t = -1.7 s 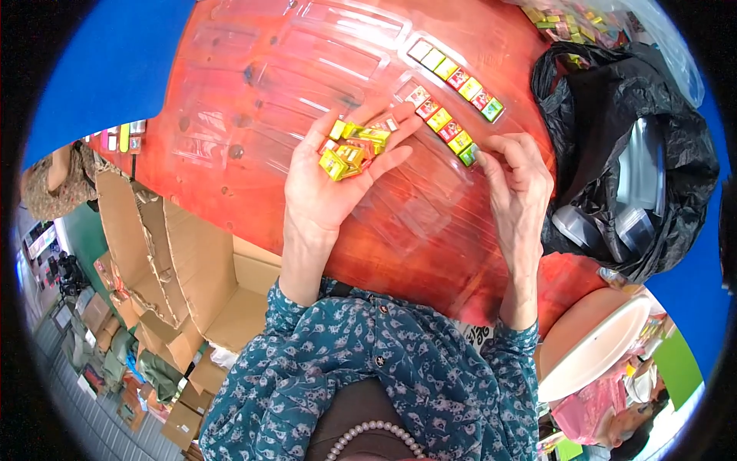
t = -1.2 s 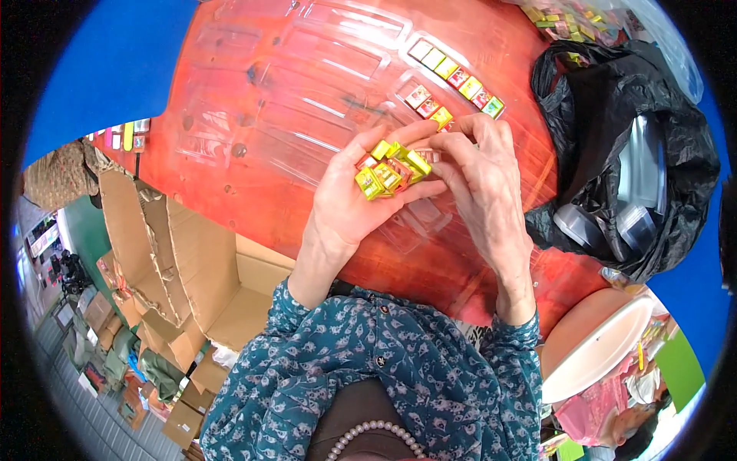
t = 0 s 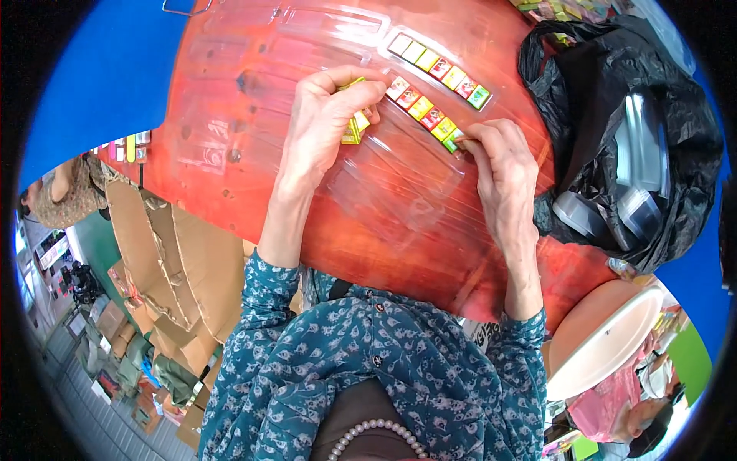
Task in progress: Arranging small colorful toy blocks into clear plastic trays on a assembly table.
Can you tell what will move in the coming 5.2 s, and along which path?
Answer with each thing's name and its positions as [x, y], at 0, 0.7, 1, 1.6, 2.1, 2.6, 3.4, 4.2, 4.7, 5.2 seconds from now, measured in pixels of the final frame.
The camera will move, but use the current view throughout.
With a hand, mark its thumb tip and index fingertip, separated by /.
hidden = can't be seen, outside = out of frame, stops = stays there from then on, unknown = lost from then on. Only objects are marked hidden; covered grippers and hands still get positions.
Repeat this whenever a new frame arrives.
handful of colorful toy blocks: [355, 120] [376, 105] [366, 104] [360, 100] [361, 103] [359, 111] [339, 117] [337, 139] [365, 158] [340, 138]
clear plastic tray with blocks: [426, 114] [441, 108] [437, 110] [425, 104] [428, 109] [431, 120] [420, 97] stops
pink toy block: hidden [470, 143] [466, 142] [460, 141] [461, 144] [465, 152] [459, 121] [450, 122] [444, 123] [444, 123]
pink toy block: hidden hidden hidden hidden hidden hidden hidden [354, 130] [387, 152] [427, 138]
left hand: [383, 86]/[390, 82] [401, 84]/[404, 78] [389, 83]/[393, 77] [383, 80]/[387, 76] [385, 83]/[389, 77] [383, 93]/[386, 83] [347, 73]/[358, 69] [318, 104]/[366, 96] [348, 128]/[386, 119] [359, 134]/[366, 121]
right hand: [474, 148]/[473, 135] [486, 136]/[488, 136] [484, 134]/[488, 139] [468, 130]/[474, 137] [474, 142]/[479, 142] [476, 155]/[479, 152] [479, 125]/[482, 120] [376, 153]/[382, 129] [395, 164]/[391, 140] [417, 147]/[425, 131]

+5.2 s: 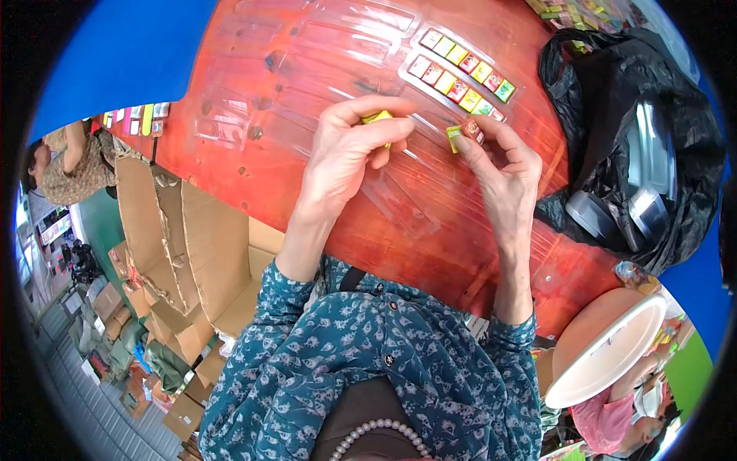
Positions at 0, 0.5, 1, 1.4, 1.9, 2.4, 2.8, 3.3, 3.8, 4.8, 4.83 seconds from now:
handful of colorful toy blocks: [379, 122] [411, 120] [413, 117] [400, 102] hidden hidden hidden hidden hidden [345, 109] [345, 111]
yellow toy block: hidden [447, 137] [446, 137] [429, 116] [425, 111] [430, 113] [431, 110] [433, 111] [421, 107] hidden hidden
yellow toy block: [455, 138] [457, 125] [459, 127] [469, 131] [461, 140] hidden hidden hidden hidden hidden hidden
pink toy block: [471, 131] [473, 126] [475, 121] [485, 124] [476, 134] [440, 127] [438, 122] [452, 124] hidden hidden hidden
left hand: [402, 119]/[408, 107] [444, 128]/[442, 118] [440, 122]/[442, 115] [429, 109]/[430, 104] [423, 109]/[425, 98] [424, 115]/[429, 101] [421, 112]/[424, 101] [424, 111]/[426, 102] [411, 106]/[409, 93] [308, 68]/[379, 60] [307, 70]/[377, 61]
right hand: [461, 140]/[469, 124] [461, 134]/[468, 119] [465, 129]/[467, 116] [470, 128]/[480, 118] [473, 142]/[486, 132] [462, 144]/[454, 120] [457, 134]/[456, 124] [460, 135]/[459, 125] [455, 121]/[460, 117] [374, 144]/[373, 133] [357, 150]/[356, 135]

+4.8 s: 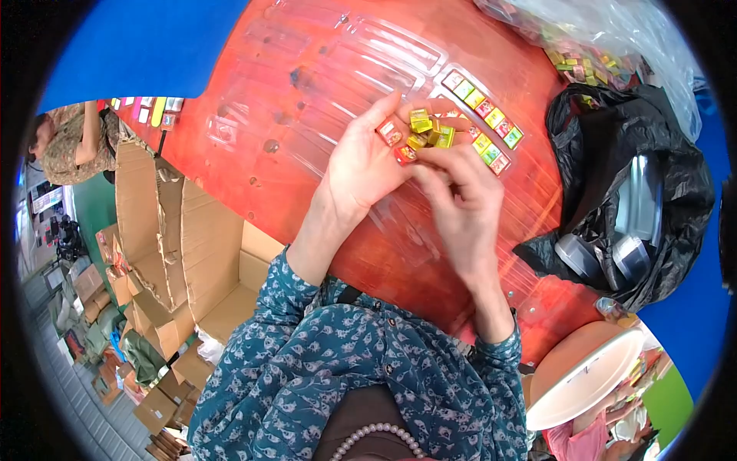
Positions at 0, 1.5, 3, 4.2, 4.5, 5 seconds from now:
handful of colorful toy blocks: [416, 135] [432, 139] [436, 143] [448, 145] stops
pink toy block: hidden hidden [478, 176] [465, 164] stops
red toy block: [405, 154] [457, 158] stops
left hand: [393, 94]/[447, 102] [445, 145]/[448, 135] [449, 150]/[453, 141] [460, 153]/[462, 143] stops
right hand: [429, 168]/[431, 156] [471, 169]/[475, 159] [488, 175]/[497, 160] [502, 186]/[506, 171] [501, 182]/[504, 174] [501, 189]/[502, 173]

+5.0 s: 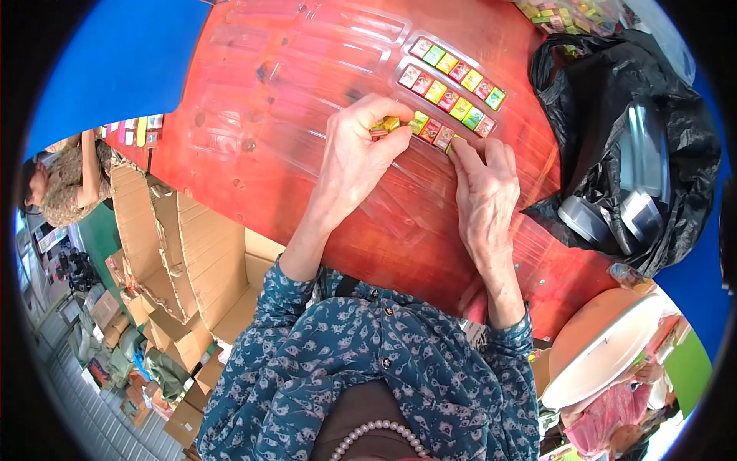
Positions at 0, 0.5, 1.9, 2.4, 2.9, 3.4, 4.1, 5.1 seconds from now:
handful of colorful toy blocks: [386, 126] [392, 115] hidden hidden hidden outside [281, 218] [317, 222]
yellow toy block: [455, 145] [459, 140] [467, 159] stops
green toy block: hidden hidden hidden hidden hidden hidden [306, 194] [343, 204]
green toy block: hidden hidden hidden hidden hidden [236, 15] [252, 227] [286, 228]
left hand: [407, 132]/[409, 119] [377, 75]/[414, 90] unknown
right hand: [464, 163]/[462, 143] [479, 150]/[475, 131] unknown

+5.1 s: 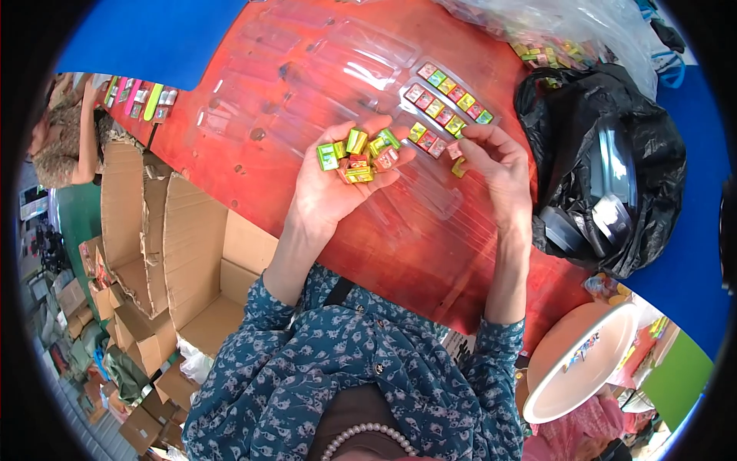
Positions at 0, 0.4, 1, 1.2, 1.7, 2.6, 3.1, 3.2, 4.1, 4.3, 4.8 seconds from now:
handful of colorful toy blocks: [358, 156] [372, 155] [369, 163] [364, 163] [365, 153] [340, 147] [337, 136] [334, 139] [342, 150] [339, 151] [333, 150]
green toy block: [388, 139] [405, 142] [440, 130] [454, 150] [444, 150] stops
green toy block: [327, 157] [338, 153] [344, 155] [341, 154] [344, 143] [312, 140] [309, 141] [310, 146] [430, 114] [414, 115] [405, 115]
pink toy block: [455, 150] [424, 144] hidden hidden hidden hidden hidden hidden hidden hidden hidden
left hand: [345, 125]/[385, 115] [357, 123]/[401, 118] [365, 127]/[400, 128] [360, 130]/[395, 130] [359, 120]/[393, 120] [334, 116]/[360, 110] [322, 110]/[354, 100] [319, 115]/[347, 104] [326, 120]/[348, 113] [325, 121]/[347, 116] [318, 120]/[340, 116]
right hand: [464, 142]/[460, 132] [437, 140]/[424, 137] [443, 137]/[444, 129] [461, 148]/[460, 144] [455, 151]/[458, 144] [447, 131]/[436, 120] [343, 169]/[341, 156] [345, 171]/[342, 155] [436, 122]/[440, 114] [420, 120]/[422, 111] [405, 120]/[415, 115]

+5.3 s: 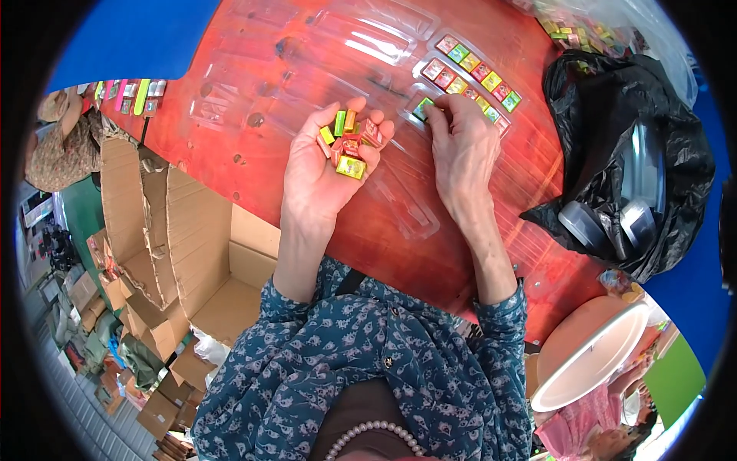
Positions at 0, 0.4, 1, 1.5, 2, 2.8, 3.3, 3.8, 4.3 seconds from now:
handful of colorful toy blocks: [348, 142] [355, 135] [378, 135] [378, 140] [389, 141] [371, 139] [389, 144] [378, 177] [360, 184]
clear plastic tray with blocks: [432, 121] [432, 121] [463, 132] [452, 129] stops
pink toy block: hidden hidden hidden [505, 182] [505, 165] [487, 156] stops
red toy block: hidden [360, 139] [383, 140] [380, 144] [387, 145] [371, 143] [391, 149] [395, 186] [529, 89]
left hand: [330, 105]/[357, 100] [338, 95]/[369, 94] [368, 95]/[399, 98] [364, 101]/[402, 104] [376, 101]/[410, 104] [355, 102]/[389, 101] [370, 117]/[403, 112] [364, 147]/[390, 144] [344, 152]/[368, 151]
right hand: [432, 110]/[442, 106] [509, 163]/[514, 161] [494, 173]/[496, 160] [548, 164]/[502, 147] [506, 165]/[509, 152] [490, 161]/[499, 164] [399, 178]/[420, 150] [401, 190]/[406, 178] [504, 158]/[509, 158]

